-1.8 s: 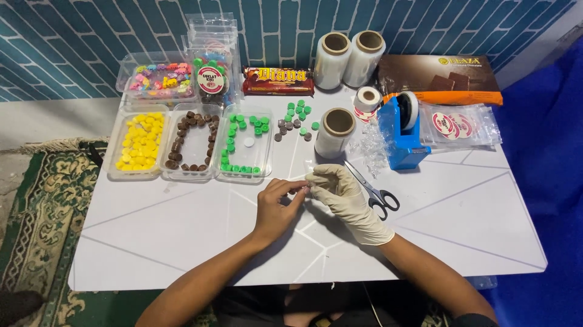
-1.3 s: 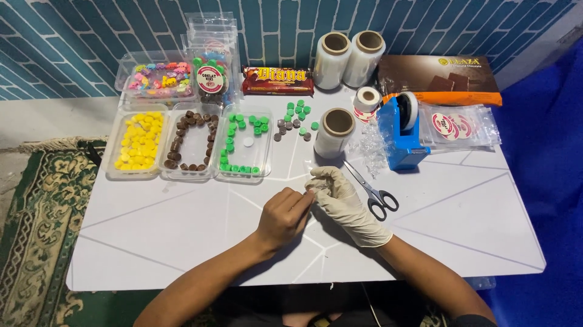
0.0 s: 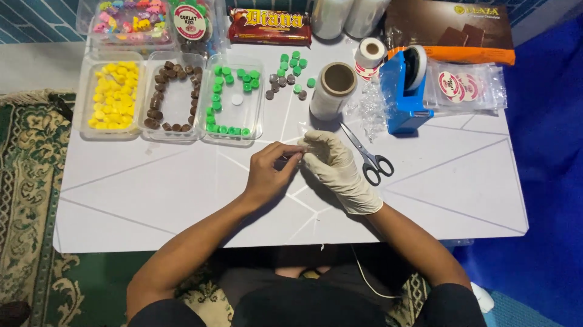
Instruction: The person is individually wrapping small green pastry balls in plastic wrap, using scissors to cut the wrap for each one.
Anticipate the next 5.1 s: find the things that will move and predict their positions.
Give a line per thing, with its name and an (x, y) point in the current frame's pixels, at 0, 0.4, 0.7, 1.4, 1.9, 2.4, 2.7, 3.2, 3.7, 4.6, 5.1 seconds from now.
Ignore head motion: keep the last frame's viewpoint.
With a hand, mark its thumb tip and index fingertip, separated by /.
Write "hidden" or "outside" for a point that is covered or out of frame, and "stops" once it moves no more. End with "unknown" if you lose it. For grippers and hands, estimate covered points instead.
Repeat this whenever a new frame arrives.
brown chocolate piece in clear wrap: (303, 153) (305, 156) (305, 157) (301, 153) (306, 155) (305, 154) (305, 156) (295, 148) (299, 152) (297, 143) (298, 156)
left hand: (302, 155)/(302, 151) (302, 159)/(304, 155) (300, 160)/(303, 156) (301, 159)/(299, 148) (303, 159)/(303, 153) (302, 156)/(302, 153) (301, 160)/(301, 156) (307, 161)/(287, 146) (297, 154)/(298, 152) (291, 148)/(294, 143) (297, 155)/(301, 151)
right hand: (303, 155)/(307, 136) (305, 155)/(305, 140) (307, 156)/(306, 141) (302, 159)/(306, 143) (302, 157)/(307, 140) (305, 156)/(308, 138) (304, 155)/(307, 135) (301, 143)/(305, 127) (298, 154)/(304, 133) (296, 155)/(297, 146) (299, 156)/(294, 143)

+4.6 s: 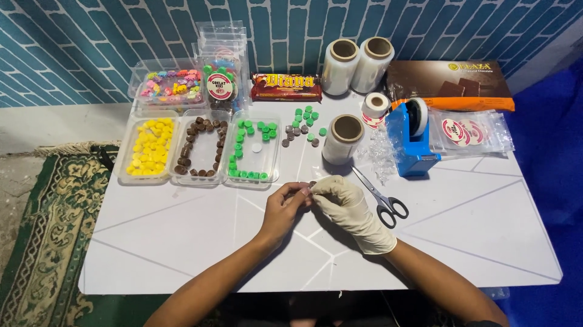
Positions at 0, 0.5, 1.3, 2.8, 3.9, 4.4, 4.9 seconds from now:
brown chocolate piece in clear wrap: (312, 185) (313, 198) hidden hidden (314, 197) (312, 197) hidden
left hand: (306, 191)/(308, 186) (312, 197)/(315, 193) (306, 202)/(316, 188) (314, 204)/(313, 216) (309, 200)/(312, 208) (308, 198)/(310, 210) (307, 204)/(308, 214)
right hand: (311, 197)/(312, 189) (313, 198)/(308, 185) (318, 199)/(322, 171) (314, 197)/(315, 199) (312, 200)/(310, 192) (311, 204)/(309, 192) (313, 211)/(308, 195)

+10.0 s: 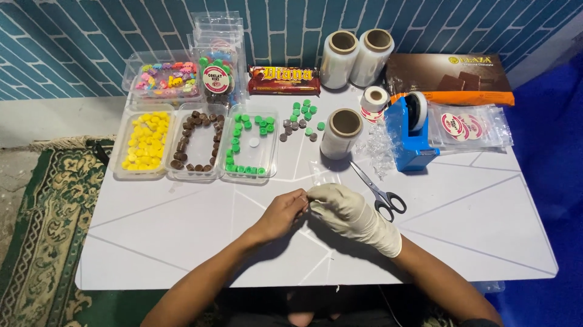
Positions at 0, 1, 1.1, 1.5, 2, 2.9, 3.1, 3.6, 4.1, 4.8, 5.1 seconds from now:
brown chocolate piece in clear wrap: (309, 199) (308, 194) (309, 195) (310, 194) (309, 194) (306, 195) (302, 187) (299, 183) (300, 182) (308, 193) (308, 191)
black-handled scissors: (380, 194) (380, 194) (380, 194) (380, 194) (380, 194) (380, 194) (380, 194) (377, 196) (344, 219) (323, 219) (325, 223)
left hand: (306, 200)/(306, 213) (304, 198)/(304, 209) (306, 199)/(305, 209) (307, 199)/(307, 210) (304, 197)/(305, 208) (302, 196)/(302, 206) (296, 188)/(299, 202) (293, 185)/(298, 197) (295, 184)/(298, 199) (303, 196)/(305, 207) (302, 193)/(305, 209)
right hand: (316, 206)/(309, 188) (312, 198)/(308, 190) (312, 200)/(309, 192) (313, 196)/(311, 193) (309, 196)/(311, 191) (306, 206)/(305, 185) (354, 199)/(356, 182) (387, 214)/(390, 197) (351, 233)/(353, 216) (323, 243)/(339, 224) (326, 239)/(338, 227)

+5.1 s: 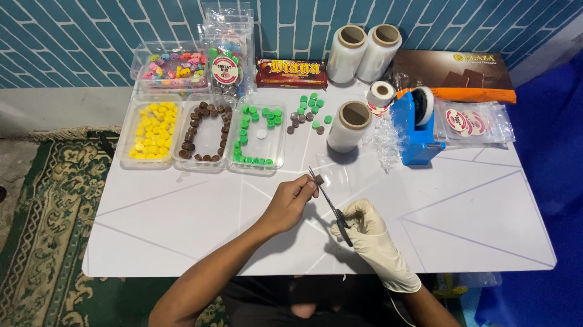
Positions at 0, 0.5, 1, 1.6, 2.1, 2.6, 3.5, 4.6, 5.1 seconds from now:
black-handled scissors: (335, 212) (328, 206) (326, 202) (385, 193) (392, 188) stops
left hand: (313, 183)/(315, 199) (304, 181)/(310, 191) (301, 179)/(307, 187) (310, 182)/(309, 175) (323, 191)/(324, 187) (318, 185)/(318, 180) (314, 174)/(317, 167) (313, 183)/(315, 169) (315, 182)/(314, 168)
right hand: (333, 230)/(346, 217) (323, 213)/(332, 211) (322, 209)/(330, 209) (394, 206)/(395, 197) (356, 201)/(359, 190) (375, 163)/(373, 157) (394, 145)/(400, 136) (408, 151)/(408, 145) (436, 134)/(436, 138)

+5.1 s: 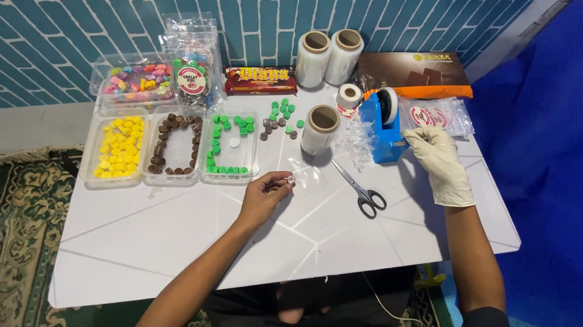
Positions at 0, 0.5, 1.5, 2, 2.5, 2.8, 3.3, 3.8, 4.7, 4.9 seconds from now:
brown chocolate piece in clear wrap: (291, 180) (292, 182) (293, 183) (294, 183) (295, 183) (298, 184) (301, 188) stops
small strip of clear tape: (401, 143) (398, 143) (400, 144) (400, 147) (389, 160) (339, 160) (302, 176) (302, 181) (303, 185) (303, 186)
left hand: (291, 188)/(289, 174) (292, 190)/(290, 177) (294, 191)/(292, 178) (294, 192)/(291, 179) (295, 191)/(293, 178) (298, 192)/(297, 179) (299, 195)/(300, 185) stops
right hand: (402, 132)/(403, 136) (394, 134)/(396, 136) (410, 146)/(412, 144) (405, 154)/(406, 149) (396, 168)/(395, 159) (337, 161)/(336, 154) (307, 179)/(303, 174) stops

